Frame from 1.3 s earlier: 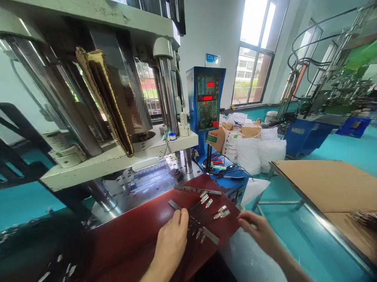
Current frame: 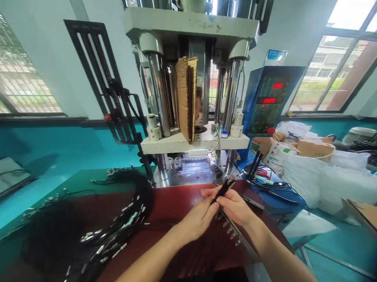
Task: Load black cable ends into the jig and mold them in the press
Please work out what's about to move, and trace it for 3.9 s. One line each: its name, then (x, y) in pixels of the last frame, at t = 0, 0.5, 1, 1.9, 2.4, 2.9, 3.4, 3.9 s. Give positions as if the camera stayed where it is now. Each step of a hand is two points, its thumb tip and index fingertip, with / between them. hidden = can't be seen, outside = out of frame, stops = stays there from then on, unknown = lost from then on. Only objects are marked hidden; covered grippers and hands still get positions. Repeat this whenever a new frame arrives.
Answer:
bundle of black cables with molded ends: (213, 201) (155, 221) outside hidden (21, 265) (78, 244) (81, 240) (105, 226)
left hand: (217, 204)/(222, 196) (140, 155)/(152, 165) outside (60, 109)/(86, 127) outside (61, 194)/(47, 192) (78, 230)/(82, 229) (106, 249)/(100, 242)
right hand: (218, 199)/(214, 198) (212, 175)/(212, 173) (202, 129)/(198, 129) (87, 195)/(88, 185) (116, 175)/(110, 180) (129, 179)/(125, 180) (114, 202)/(113, 207) (142, 188)/(140, 193)

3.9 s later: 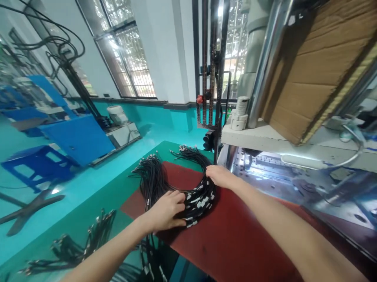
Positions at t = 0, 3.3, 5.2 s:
single black cable: hidden outside (244, 213)
single black cable: hidden outside (254, 211)
left hand: (184, 222)/(180, 212) outside (250, 229)/(242, 234)

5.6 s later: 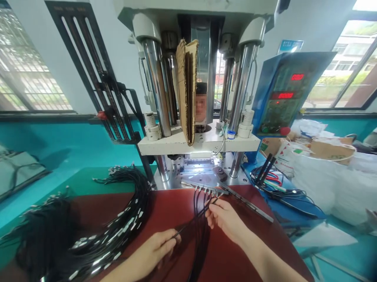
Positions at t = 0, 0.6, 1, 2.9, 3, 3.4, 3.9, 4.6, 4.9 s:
metal jig bar with black cables: (203, 188) (203, 188) (203, 188) (203, 188) (203, 188) (203, 188) (209, 194) (217, 204) (217, 205)
single black cable: (186, 228) (181, 243) (170, 247) (157, 233) (157, 233) (157, 233) (157, 233) (160, 231) (160, 236)
single black cable: (184, 226) (94, 243) outside outside outside outside hidden hidden hidden
right hand: (209, 205)/(209, 208) (191, 224)/(190, 225) (184, 222)/(182, 224) unknown

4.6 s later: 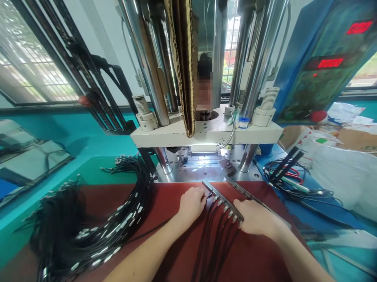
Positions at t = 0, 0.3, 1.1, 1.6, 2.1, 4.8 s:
metal jig bar with black cables: (223, 201) (224, 202) (223, 201) (221, 197) (226, 195) (209, 163)
single black cable: (162, 226) (162, 230) (161, 231) (159, 231) (175, 224) (192, 184)
left hand: (204, 195)/(203, 200) (207, 198)/(207, 202) (207, 198)/(207, 203) (207, 193)/(208, 198) (206, 203)/(203, 199) (199, 158)/(199, 161)
right hand: (242, 219)/(239, 216) (244, 219)/(239, 217) (246, 220)/(240, 218) (239, 215)/(235, 215) (250, 221)/(241, 211) (219, 159)/(215, 160)

